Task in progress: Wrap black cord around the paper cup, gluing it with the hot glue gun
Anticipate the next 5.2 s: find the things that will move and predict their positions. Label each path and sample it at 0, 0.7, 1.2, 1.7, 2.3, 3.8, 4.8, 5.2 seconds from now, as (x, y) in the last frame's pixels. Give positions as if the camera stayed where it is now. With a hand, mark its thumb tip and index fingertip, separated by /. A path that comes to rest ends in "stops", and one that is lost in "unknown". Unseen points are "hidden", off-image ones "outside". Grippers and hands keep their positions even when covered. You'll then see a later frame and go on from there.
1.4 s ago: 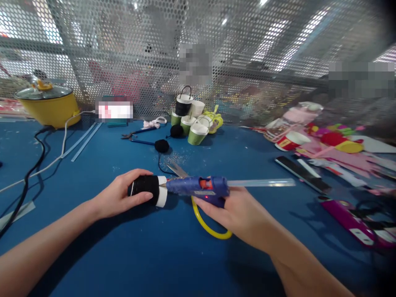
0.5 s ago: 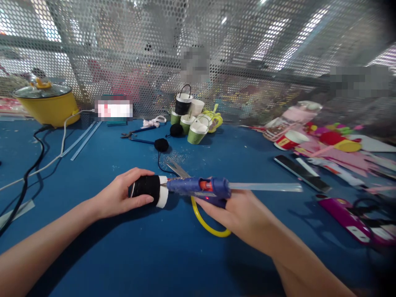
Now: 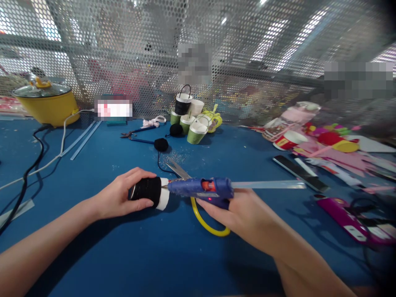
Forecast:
blue hot glue gun: (204, 189) (203, 187) (202, 194) (202, 196) (204, 187) (206, 187) (211, 178) (206, 153)
left hand: (151, 202)/(157, 179) (152, 199)/(156, 178) (152, 194)/(153, 176) (152, 193)/(153, 176) (152, 200)/(157, 177) (153, 201)/(158, 178) (153, 192)/(153, 173) (154, 198)/(158, 172)
right hand: (203, 195)/(198, 200) (203, 193)/(196, 197) (203, 200)/(192, 201) (202, 201)/(195, 203) (201, 193)/(198, 196) (203, 194)/(199, 200) (202, 188)/(203, 195) (206, 155)/(210, 167)

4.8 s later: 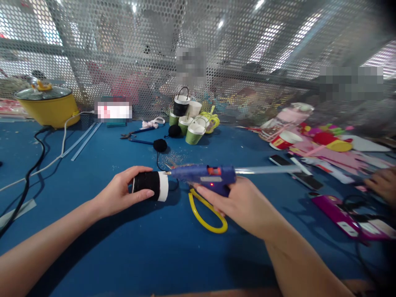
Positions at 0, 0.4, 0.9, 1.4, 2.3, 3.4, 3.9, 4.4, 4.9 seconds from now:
paper cup wrapped in black cord: (152, 186) (154, 186) (157, 191) (156, 190) (161, 200) (163, 199) (164, 201) (156, 183) (157, 191)
blue hot glue gun: (207, 176) (203, 153) (204, 165) stops
black cord: (158, 163) (158, 163) (160, 170) (161, 174) (166, 176) (165, 175) (166, 174) (163, 171) (164, 175)
left hand: (152, 191)/(152, 172) (153, 197)/(157, 171) (154, 204)/(157, 166) (156, 203)/(156, 168) (159, 215)/(161, 185) (158, 217)/(165, 185) (158, 216)/(166, 188) (157, 202)/(154, 169) (158, 205)/(158, 178)
right hand: (199, 186)/(200, 193) (203, 155)/(207, 166) (173, 170)/(176, 173) (168, 172)/(171, 175) (168, 173)/(167, 169) (168, 177)/(167, 172) (169, 174)/(168, 168) (167, 184)/(173, 188) (181, 162)/(164, 170)

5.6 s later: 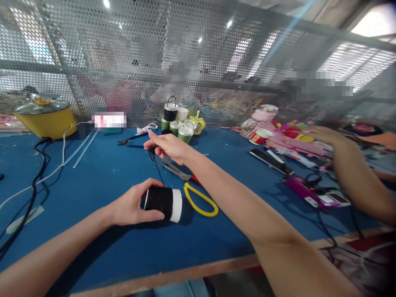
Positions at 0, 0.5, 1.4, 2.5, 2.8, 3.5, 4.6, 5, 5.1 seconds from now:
paper cup wrapped in black cord: (163, 203) (161, 194) (153, 181) (149, 181) (149, 181) (150, 182) (153, 184) stops
blue hot glue gun: hidden hidden (196, 151) (189, 179) (189, 180) (191, 177) (193, 175) stops
black cord: (157, 167) (147, 157) stops
left hand: (163, 214)/(164, 189) (162, 204)/(160, 181) (154, 189)/(153, 170) (152, 186)/(150, 170) (152, 185)/(150, 170) (152, 189)/(152, 170) (154, 194)/(155, 173) (153, 195)/(158, 174) unknown
right hand: (148, 132)/(145, 148) (154, 142)/(154, 150) (193, 165)/(195, 167) (187, 187)/(189, 190) (188, 187)/(190, 191) (189, 185)/(187, 187) (192, 183)/(188, 182) (193, 182)/(188, 183) (193, 182)/(190, 185)

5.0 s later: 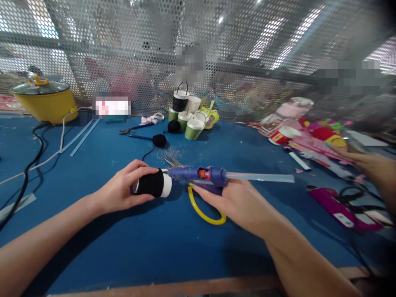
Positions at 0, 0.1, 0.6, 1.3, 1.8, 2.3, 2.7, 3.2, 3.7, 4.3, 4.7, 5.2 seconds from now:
blue hot glue gun: (200, 175) (202, 176) (203, 176) (204, 177) (202, 180) (202, 183) (203, 178) (201, 174) (199, 171) (203, 175) (202, 179) (204, 175)
right hand: (199, 184)/(193, 184) (200, 184)/(195, 186) (202, 184)/(198, 190) (202, 184)/(194, 185) (200, 186)/(194, 186) (199, 190)/(192, 188) (201, 186)/(193, 186) (200, 183)/(196, 188) (196, 181)/(204, 193) (199, 185)/(203, 195) (200, 188)/(197, 197) (198, 185)/(199, 192)

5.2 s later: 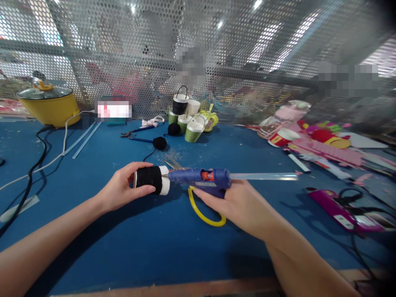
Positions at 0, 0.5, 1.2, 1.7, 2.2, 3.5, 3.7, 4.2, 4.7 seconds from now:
paper cup wrapped in black cord: (152, 180) (154, 181) (163, 191) (167, 198) (161, 195) (167, 207) (168, 206) (169, 203) (166, 195)
blue hot glue gun: (203, 177) (204, 146) (202, 158) stops
black cord: (148, 155) (148, 155) (148, 155) (159, 170) (180, 168) (178, 174) (177, 174) (171, 169) (169, 166)
left hand: (153, 187)/(153, 167) (154, 191)/(157, 168) (155, 201)/(163, 181) (157, 202)/(171, 193) (160, 203)/(158, 181) (159, 225)/(167, 189) (160, 225)/(168, 189) (159, 223)/(166, 188) (159, 216)/(160, 180)
right hand: (198, 187)/(199, 194) (200, 154)/(202, 160) (167, 156)/(168, 177) (167, 173)/(166, 178) (183, 151)/(187, 158) (174, 159)/(179, 165) (171, 163)/(176, 168) (166, 172)/(173, 177) (162, 173)/(171, 177)

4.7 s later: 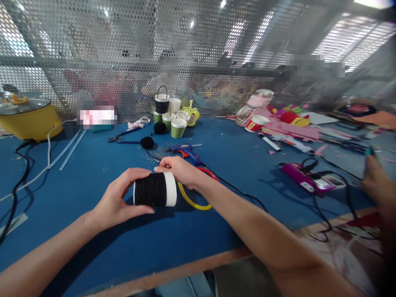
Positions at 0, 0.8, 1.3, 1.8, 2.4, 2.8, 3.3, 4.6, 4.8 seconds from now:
paper cup wrapped in black cord: (155, 189) (156, 189) (147, 175) (147, 180) (153, 192) (153, 194) (148, 183) (143, 178) (142, 178)
blue hot glue gun: (186, 152) (186, 152) (186, 152) (186, 152) (186, 152) (186, 152) (181, 149) (185, 173) (185, 174)
black cord: (157, 163) (156, 162) (154, 157) (157, 161) (155, 168) (146, 167) (149, 159) stops
left hand: (151, 209)/(148, 176) (151, 209)/(149, 176) (146, 189)/(143, 167) (149, 191)/(146, 169) (152, 202)/(150, 179) (153, 204)/(156, 176) (148, 194)/(149, 170) (145, 187)/(142, 166) (145, 186)/(142, 166)
right hand: (151, 170)/(161, 172) (150, 169)/(160, 172) (159, 158)/(165, 169) (166, 161)/(163, 164) (165, 146)/(148, 161) (146, 145)/(143, 165) (188, 158)/(187, 154) (182, 181)/(181, 181) (182, 182)/(184, 184)

